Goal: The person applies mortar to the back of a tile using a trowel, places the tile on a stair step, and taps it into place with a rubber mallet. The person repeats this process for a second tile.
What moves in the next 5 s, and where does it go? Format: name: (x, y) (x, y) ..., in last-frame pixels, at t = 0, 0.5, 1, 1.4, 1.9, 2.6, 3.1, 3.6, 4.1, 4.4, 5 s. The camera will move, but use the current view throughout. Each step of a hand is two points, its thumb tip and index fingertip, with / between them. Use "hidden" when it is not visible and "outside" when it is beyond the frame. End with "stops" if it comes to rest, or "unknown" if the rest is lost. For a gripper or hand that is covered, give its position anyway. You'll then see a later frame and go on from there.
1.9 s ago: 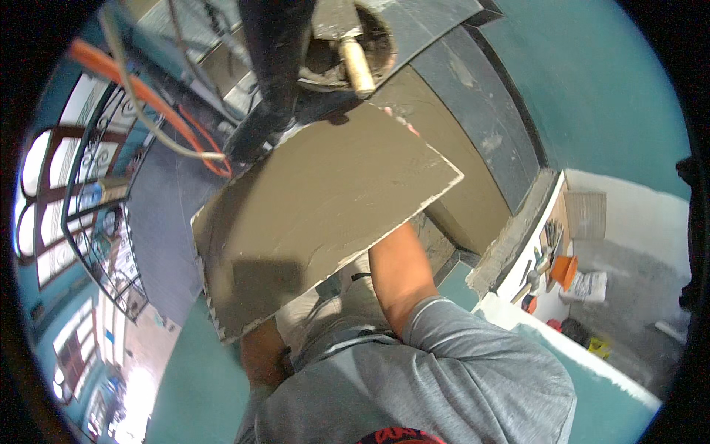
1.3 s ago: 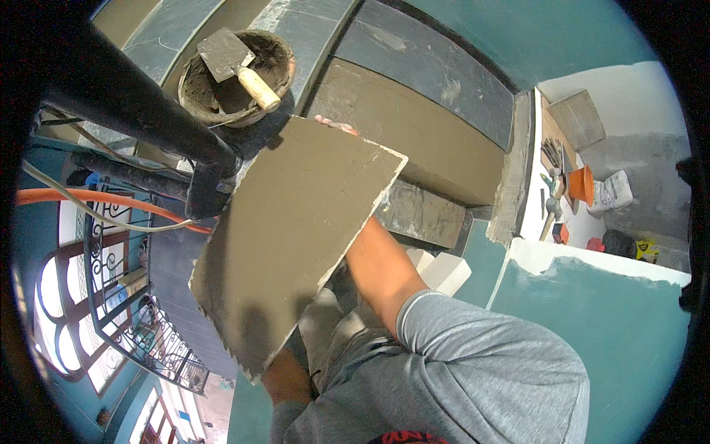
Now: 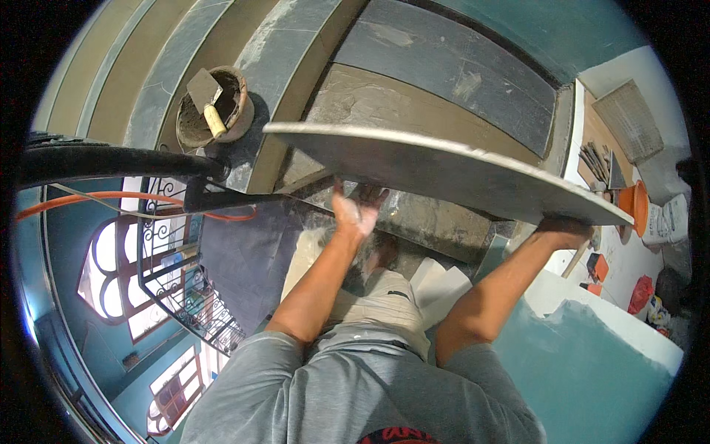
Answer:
large dark grey tile with mortar-coated back: (449, 172) (447, 145) (408, 133) (380, 126) (374, 124) (376, 128) (375, 130) (373, 127) (372, 125) (373, 124) (369, 109)
left hand: (337, 175)/(364, 171) (367, 168)/(366, 169) (343, 149)/(345, 153) (320, 140)/(323, 144) (313, 136)/(316, 139) (308, 139)/(311, 142) (304, 137)/(305, 139) (305, 132)/(306, 139) (304, 130)/(305, 136) (305, 129)/(306, 134) (325, 127)/(314, 130)
right hand: (586, 218)/(581, 198) (555, 205)/(547, 207) (503, 160)/(494, 167) (469, 150)/(464, 163) (460, 146)/(454, 158) (453, 148)/(452, 157) (449, 142)/(449, 153) (439, 139)/(443, 148) (410, 128)/(432, 118) (406, 132)/(427, 118) (508, 192)/(523, 193)

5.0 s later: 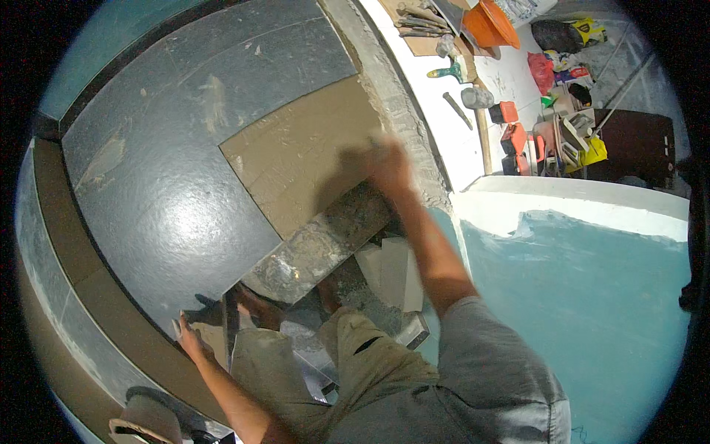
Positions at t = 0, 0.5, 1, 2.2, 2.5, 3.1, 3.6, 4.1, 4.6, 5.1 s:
large dark grey tile with mortar-coated back: (177, 228) (193, 238) stops
rubber mallet with wooden handle: (480, 118) (492, 111) (483, 130) (219, 202) (187, 212) (160, 246) (179, 247) (228, 238) (248, 239) (243, 234)
left hand: (181, 314)/(177, 316) (222, 241)/(190, 232) (228, 226)/(187, 218) (233, 224)/(187, 217) (219, 249)/(169, 260) unknown
right hand: (369, 157)/(383, 137) (490, 136)/(496, 142) (451, 166)/(455, 164) (256, 214)/(265, 207) (233, 218)/(244, 211) (203, 234)/(213, 228) (219, 239)/(229, 231) (264, 243)/(272, 234) (277, 246)/(287, 241) (274, 241)/(283, 235)

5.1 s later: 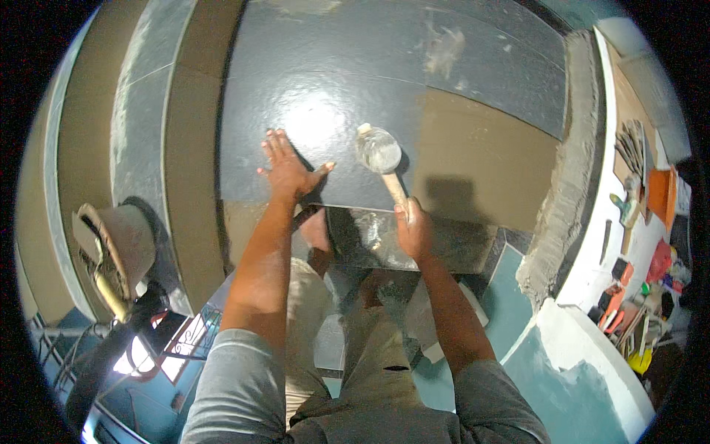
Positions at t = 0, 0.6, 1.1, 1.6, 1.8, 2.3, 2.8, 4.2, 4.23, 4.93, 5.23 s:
rubber mallet with wooden handle: (389, 175) (325, 124) (289, 115) (275, 134) (287, 139) (302, 131) (278, 117) (389, 179) (388, 176) (394, 186) (433, 190)
right hand: (396, 205)/(404, 207) (351, 154)/(362, 155) (311, 147)/(326, 146) (305, 159)/(318, 158) (317, 163)/(330, 163) (330, 161)/(341, 161) (309, 146)/(322, 146) (398, 208)/(407, 206) (399, 209)/(408, 209) (401, 219)/(407, 217) (431, 227)/(427, 229)

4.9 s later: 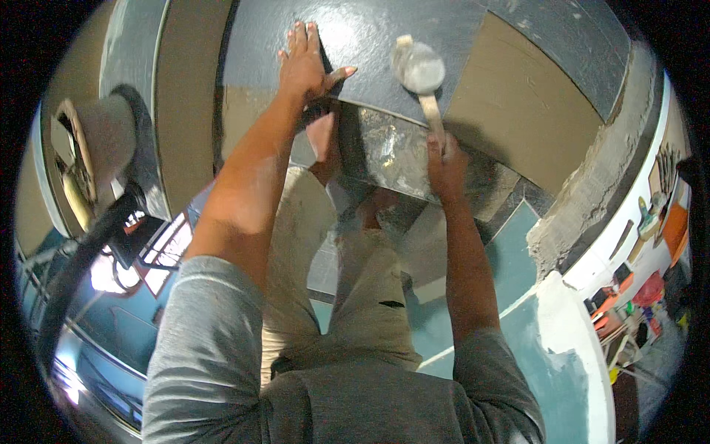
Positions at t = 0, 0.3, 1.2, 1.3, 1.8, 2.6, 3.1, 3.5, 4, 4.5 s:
rubber mallet with wooden handle: (427, 100) (475, 112) (416, 57) (392, 49) (363, 20) (276, 33) (279, 41) (334, 11) (411, 36) (432, 47)
left hand: (354, 68)/(311, 22) (356, 72)/(322, 58) (368, 72)/(315, 35) (367, 72)/(314, 33) (366, 74)/(313, 34) (372, 74)/(316, 39) (373, 74)/(320, 43) (366, 79)/(315, 38) (363, 78)/(306, 36) (355, 79)/(301, 36)
right hand: (429, 136)/(434, 137) (465, 152)/(457, 154) (416, 87)/(425, 96) (398, 74)/(412, 85) (370, 37)/(384, 46) (294, 32)/(317, 29) (301, 44)/(316, 34) (341, 29)/(354, 32) (418, 65)/(428, 71) (436, 75)/(444, 83)

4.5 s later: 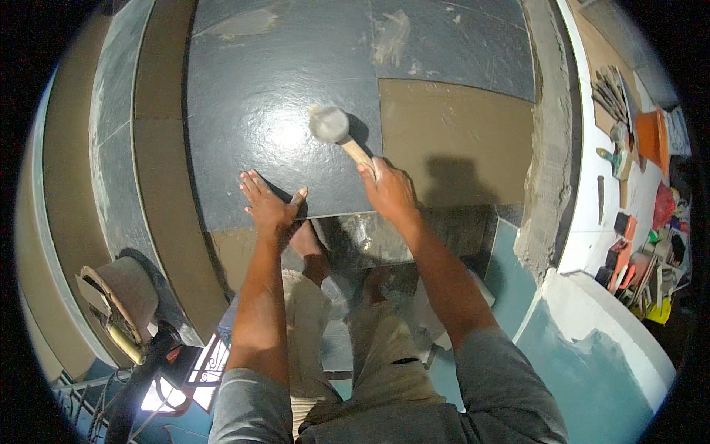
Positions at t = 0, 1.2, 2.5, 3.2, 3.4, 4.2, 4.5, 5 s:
rubber mallet with wooden handle: (347, 143) (364, 169) (227, 144) (225, 146) (290, 171) (416, 169) (420, 163) (359, 183)
left hand: (305, 194)/(250, 172) (255, 131)/(224, 119) (278, 175)/(244, 158) (278, 176)/(246, 162) (282, 180)/(240, 160) unknown
right hand: (359, 168)/(373, 167) (379, 200)/(380, 206) (256, 153)/(271, 152) (255, 174)/(270, 175) (307, 201)/(314, 209) (399, 193)/(395, 199) (406, 187)/(403, 191) (355, 210)/(363, 210)

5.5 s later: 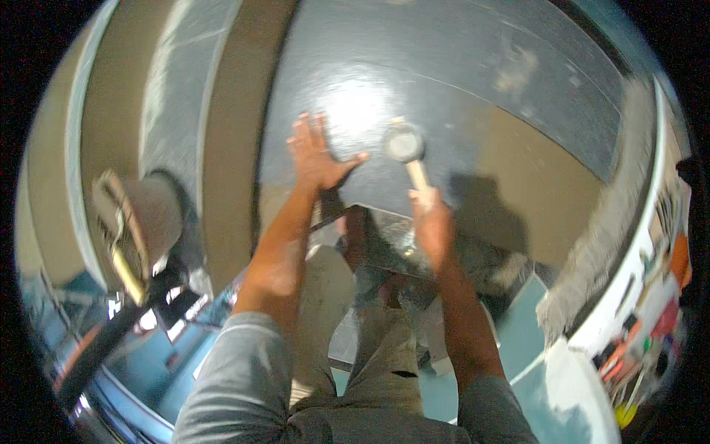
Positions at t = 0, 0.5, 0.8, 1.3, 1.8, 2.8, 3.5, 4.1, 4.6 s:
rubber mallet with wooden handle: (414, 165) (386, 134) (336, 124) (325, 128) (365, 149) (417, 197) (426, 156) (427, 146) (430, 149)
left hand: (364, 159)/(315, 115) (341, 164)/(287, 137) (343, 165)/(289, 137) (344, 166)/(289, 136) (340, 163)/(283, 134) (383, 172)/(359, 126) unknown
right hand: (412, 194)/(426, 194) (388, 165)/(399, 163) (348, 153)/(363, 150) (340, 154)/(354, 153) (367, 182)/(381, 169) (422, 230)/(427, 228) (434, 192)/(442, 192) (434, 177)/(440, 183) (433, 192)/(431, 197)

